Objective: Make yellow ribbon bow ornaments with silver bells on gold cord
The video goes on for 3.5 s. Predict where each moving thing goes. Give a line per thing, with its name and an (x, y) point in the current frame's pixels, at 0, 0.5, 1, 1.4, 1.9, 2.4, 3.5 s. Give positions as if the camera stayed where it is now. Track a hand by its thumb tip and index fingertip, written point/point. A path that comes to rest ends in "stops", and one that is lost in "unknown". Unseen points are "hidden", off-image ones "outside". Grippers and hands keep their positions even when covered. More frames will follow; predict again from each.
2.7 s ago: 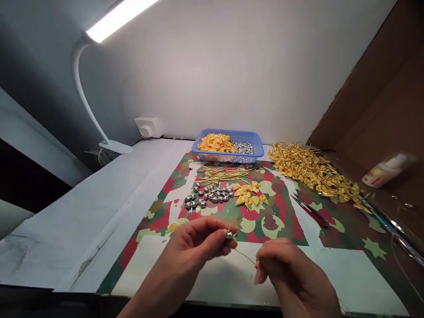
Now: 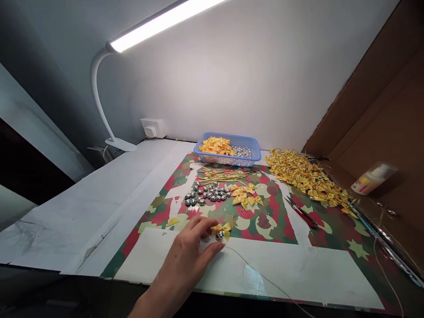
yellow ribbon bow with silver bell: (222, 231) (223, 227) (217, 227) (218, 229) (221, 233) (222, 235) (226, 242)
sewing needle with thread: hidden (236, 238) (228, 233) (223, 235) (226, 239) (227, 241) hidden
left hand: (218, 235)/(220, 227) (215, 224)/(218, 229) (219, 228)/(220, 221) (214, 235)/(218, 231) (215, 239)/(220, 235) (214, 241)/(222, 237) (215, 245)/(222, 247)

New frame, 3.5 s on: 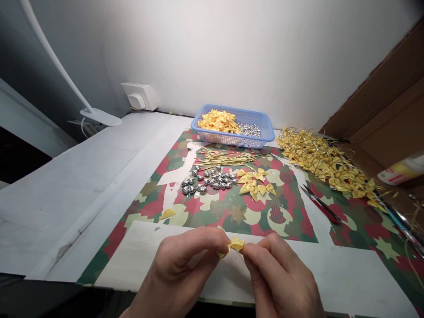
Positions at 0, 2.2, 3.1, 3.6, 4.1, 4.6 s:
yellow ribbon bow with silver bell: (233, 246) (238, 253) (231, 232) (217, 229) (206, 234) (218, 231)
sewing needle with thread: hidden hidden hidden (282, 165) (367, 154) hidden
left hand: (218, 248)/(228, 257) (229, 253)/(239, 259) (218, 234)/(221, 226) (218, 228)/(218, 233) (210, 230)/(204, 236) (219, 229)/(213, 236)

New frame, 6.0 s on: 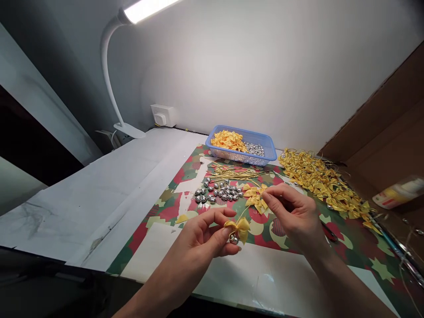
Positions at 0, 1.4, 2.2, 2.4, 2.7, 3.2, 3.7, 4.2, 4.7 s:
yellow ribbon bow with silver bell: (237, 230) (239, 234) (237, 248) (234, 252) (232, 254) (238, 260) (237, 263) (243, 264) (242, 260)
sewing needle with thread: (261, 194) (256, 207) (262, 236) (265, 217) hidden hidden hidden hidden hidden
left hand: (238, 224)/(231, 237) (241, 230)/(238, 240) (248, 257)/(245, 239) (245, 261)/(242, 223) (245, 265)/(244, 248) (246, 268)/(246, 252) (245, 267)/(241, 236) (236, 256)/(245, 234) (243, 249)/(238, 234)
right hand: (265, 194)/(263, 202) (263, 207)/(258, 212) (262, 235)/(264, 251) (268, 224)/(262, 224) (243, 251)/(229, 257) (247, 248)/(244, 262) (248, 249)/(245, 263) (250, 254)/(250, 268) (263, 249)/(252, 253)

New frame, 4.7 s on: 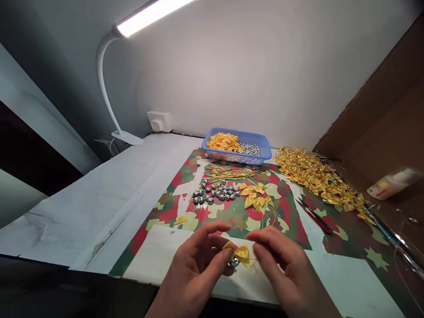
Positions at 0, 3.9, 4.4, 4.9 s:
yellow ribbon bow with silver bell: (237, 254) (223, 227) stops
gold cord piece: hidden (246, 235) (246, 251) (245, 248)
left hand: (238, 245)/(234, 231) (247, 259)/(253, 267) (247, 276)/(258, 281) unknown
right hand: (257, 244)/(248, 249) (254, 209)/(249, 207) (259, 215)/(252, 212) (248, 228)/(241, 222)

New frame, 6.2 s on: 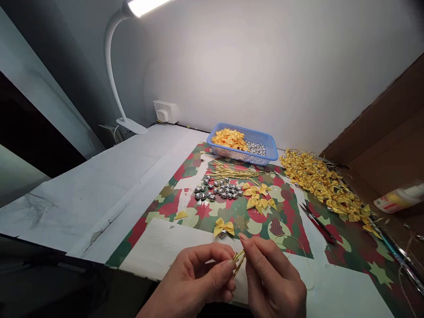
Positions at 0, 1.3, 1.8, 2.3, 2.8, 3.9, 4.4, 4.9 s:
gold cord piece: (238, 260) (237, 260) (237, 262) (237, 260) (238, 260) (233, 260) (234, 258) (228, 258)
left hand: (240, 257)/(238, 272) (235, 258)/(241, 262) (238, 256)/(231, 296) (238, 255)/(235, 293) (233, 254)/(226, 291) (228, 255)/(236, 270) (229, 255)/(237, 268) (224, 252)/(231, 264)
right hand: (251, 258)/(244, 237) (249, 259)/(242, 239) (246, 261)/(240, 242) (248, 261)/(241, 242) (251, 260)/(244, 240) (247, 259)/(237, 261) (247, 258)/(236, 260) (241, 254)/(230, 260)

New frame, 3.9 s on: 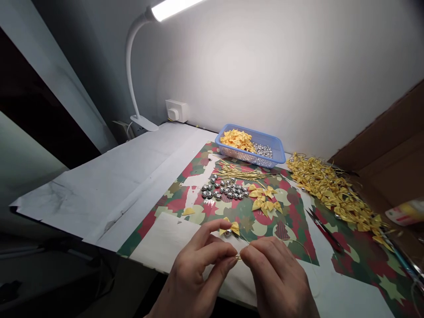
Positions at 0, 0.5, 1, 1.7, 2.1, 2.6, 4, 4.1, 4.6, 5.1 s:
yellow ribbon bow with silver bell: (231, 229) (231, 229) (231, 229) (231, 229) (231, 229) (231, 229) (231, 229) (231, 229) (237, 225) (241, 231)
gold cord piece: (238, 257) (240, 256) (233, 255) (234, 254) (234, 252) (232, 253) (235, 248) (237, 248) (235, 243) (237, 248)
left hand: (234, 252)/(242, 267) (235, 252)/(242, 265) (230, 248)/(236, 261) (227, 246)/(233, 264) (225, 245)/(234, 259) (225, 247)/(233, 257) (223, 220)/(228, 217) (225, 221)/(228, 218) (227, 224)/(233, 219) (233, 229)/(244, 227)
right hand: (252, 258)/(242, 259) (253, 256)/(241, 257) (246, 252)/(235, 257) (249, 252)/(235, 253) (248, 251)/(235, 255) (242, 252)/(232, 254) (253, 244)/(243, 246) (254, 243)/(245, 245) (253, 239)/(243, 242) (252, 236)/(241, 238)

